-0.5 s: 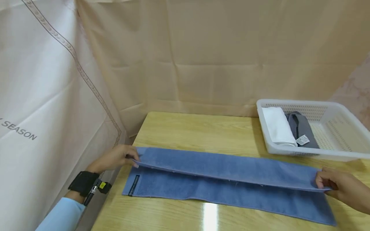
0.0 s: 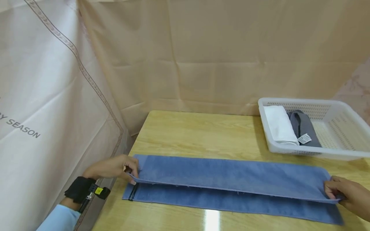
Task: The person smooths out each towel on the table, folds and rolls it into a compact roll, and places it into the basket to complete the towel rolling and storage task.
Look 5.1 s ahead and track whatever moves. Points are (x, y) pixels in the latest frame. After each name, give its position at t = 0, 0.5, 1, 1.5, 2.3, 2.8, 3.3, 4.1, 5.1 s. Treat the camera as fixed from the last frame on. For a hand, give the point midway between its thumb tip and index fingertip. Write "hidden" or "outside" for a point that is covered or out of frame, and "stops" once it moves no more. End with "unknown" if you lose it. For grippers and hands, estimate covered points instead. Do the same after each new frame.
blue towel: (230, 183) (232, 187) (229, 189) (253, 185) (215, 179) (214, 186) (215, 172) (220, 154) (221, 152)
left hand: (137, 184) (143, 161) (160, 160) (191, 154) (168, 170) (174, 174) (191, 184) (207, 187) (207, 176)
right hand: (339, 198) (312, 197) (216, 170) (187, 163) (244, 150) (252, 163) (231, 150) (228, 189) (237, 180)

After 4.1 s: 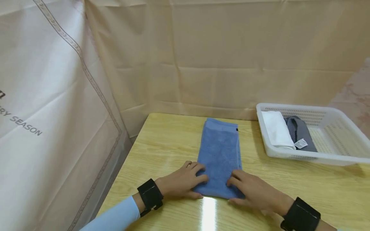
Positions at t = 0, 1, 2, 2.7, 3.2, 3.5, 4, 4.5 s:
left hand: (206, 190) (206, 179) (206, 176) (206, 171) (206, 174) (204, 173) (206, 165) (205, 163)
right hand: (228, 192) (237, 183) (236, 182) (236, 174) (233, 176) (234, 174) (234, 167) (234, 167)

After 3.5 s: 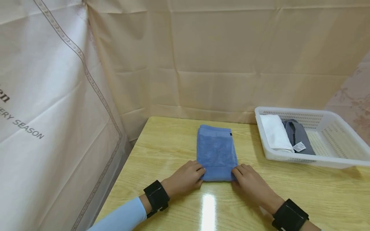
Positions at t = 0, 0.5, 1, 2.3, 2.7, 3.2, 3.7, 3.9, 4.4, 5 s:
left hand: (204, 176) (206, 168) (204, 166) (206, 164) (205, 164) (205, 168) (203, 164) (203, 166) (205, 163) (204, 167)
right hand: (234, 177) (233, 170) (233, 170) (232, 167) (232, 165) (229, 172) (229, 168) stops

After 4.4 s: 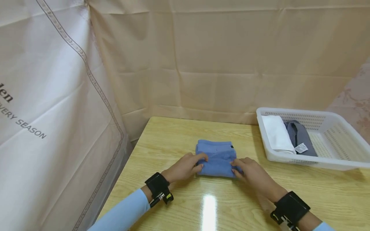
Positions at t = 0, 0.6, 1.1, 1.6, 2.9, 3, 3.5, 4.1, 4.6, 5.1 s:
blue towel: (216, 159) (216, 159) (216, 161) (216, 160) (216, 164) stops
right hand: (231, 168) (231, 169) (230, 163) (229, 170) (228, 162) (229, 162) (227, 171) (228, 163) (226, 164) (221, 168)

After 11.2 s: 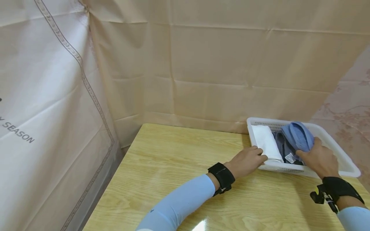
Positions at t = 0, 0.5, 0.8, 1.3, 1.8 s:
blue towel: (299, 137) (302, 138) (303, 140) (304, 142) (305, 144)

